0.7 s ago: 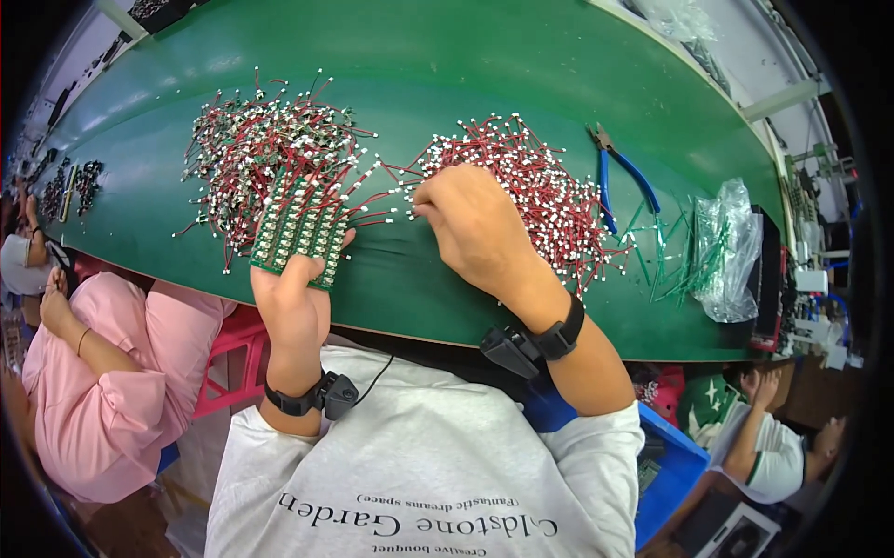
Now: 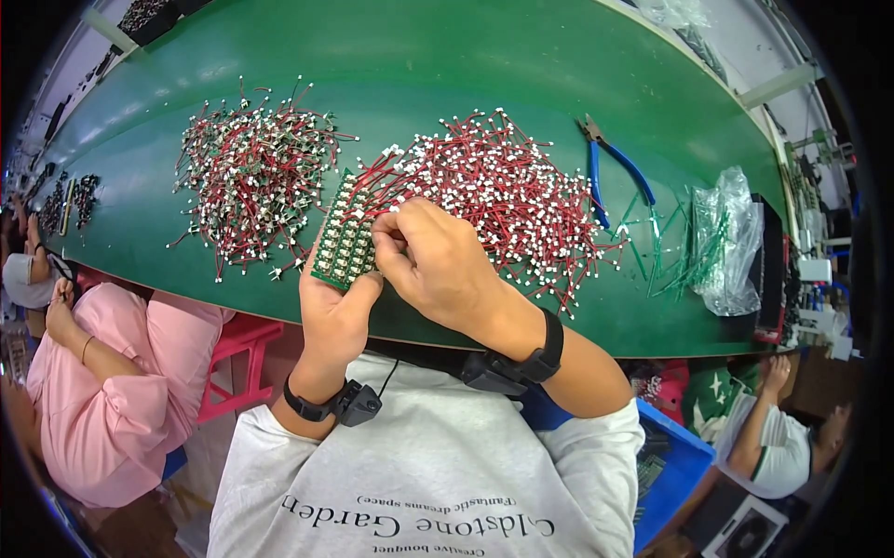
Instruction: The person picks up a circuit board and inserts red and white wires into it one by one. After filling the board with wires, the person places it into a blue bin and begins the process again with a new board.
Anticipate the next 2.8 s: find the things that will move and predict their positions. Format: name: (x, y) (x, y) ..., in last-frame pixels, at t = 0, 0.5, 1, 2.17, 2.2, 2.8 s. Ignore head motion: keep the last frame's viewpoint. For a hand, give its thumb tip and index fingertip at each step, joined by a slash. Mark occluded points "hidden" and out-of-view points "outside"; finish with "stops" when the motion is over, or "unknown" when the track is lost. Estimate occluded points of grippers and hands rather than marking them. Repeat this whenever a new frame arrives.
green circuit board: (349, 234) (352, 239) (339, 222) (326, 213) stops
left hand: (377, 272)/(363, 219) (376, 281)/(354, 205) (360, 266)/(333, 186) (346, 255)/(306, 174) (345, 255)/(304, 173) (340, 249)/(300, 178)
right hand: (381, 240)/(385, 228) (385, 246)/(386, 235) (413, 208)/(402, 189) (520, 152)/(515, 137) (522, 151)/(516, 137) (515, 169)/(500, 154)

